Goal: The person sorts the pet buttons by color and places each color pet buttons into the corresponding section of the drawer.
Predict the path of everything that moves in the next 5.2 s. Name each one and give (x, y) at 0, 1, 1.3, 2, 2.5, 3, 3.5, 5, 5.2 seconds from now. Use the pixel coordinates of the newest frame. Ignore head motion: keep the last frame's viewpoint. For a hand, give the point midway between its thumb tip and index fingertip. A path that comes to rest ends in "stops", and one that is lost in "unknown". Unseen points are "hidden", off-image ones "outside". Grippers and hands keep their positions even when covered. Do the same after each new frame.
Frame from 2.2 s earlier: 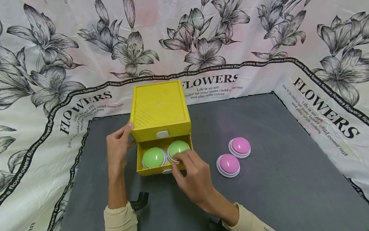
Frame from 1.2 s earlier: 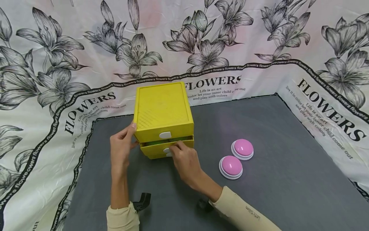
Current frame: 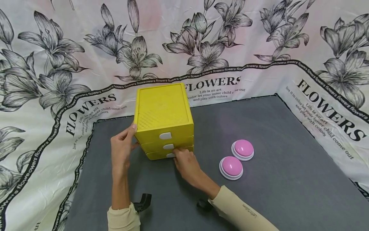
yellow drawer with white handle: (170, 154) (171, 166) stops
pink pet button: (231, 167) (231, 167) (231, 167) (231, 167) (231, 167) (231, 167) (231, 166) (161, 166) (162, 167)
right hand: (177, 156) (183, 179) (184, 184) (180, 177) (206, 160) (222, 162) (225, 166) (159, 167) (160, 168)

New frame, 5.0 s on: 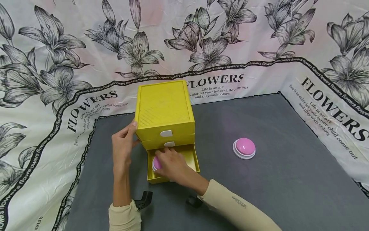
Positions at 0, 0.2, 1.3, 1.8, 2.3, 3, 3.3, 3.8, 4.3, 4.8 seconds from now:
pink pet button: (244, 148) (244, 148) (244, 148) (244, 147) (244, 147) (242, 147) (239, 145) (228, 143) (205, 151) (185, 161)
right hand: (160, 164) (161, 166) (182, 153) (231, 138) (238, 143) (240, 144) (238, 144) (226, 142) (203, 151) (181, 161)

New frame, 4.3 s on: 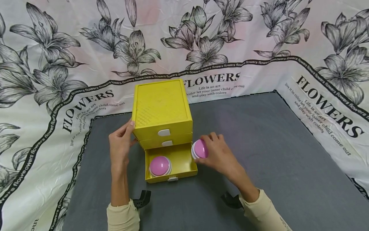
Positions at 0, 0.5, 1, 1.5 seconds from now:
pink pet button: (202, 150) (183, 160) stops
right hand: (201, 150) (179, 160) (180, 162) (182, 156)

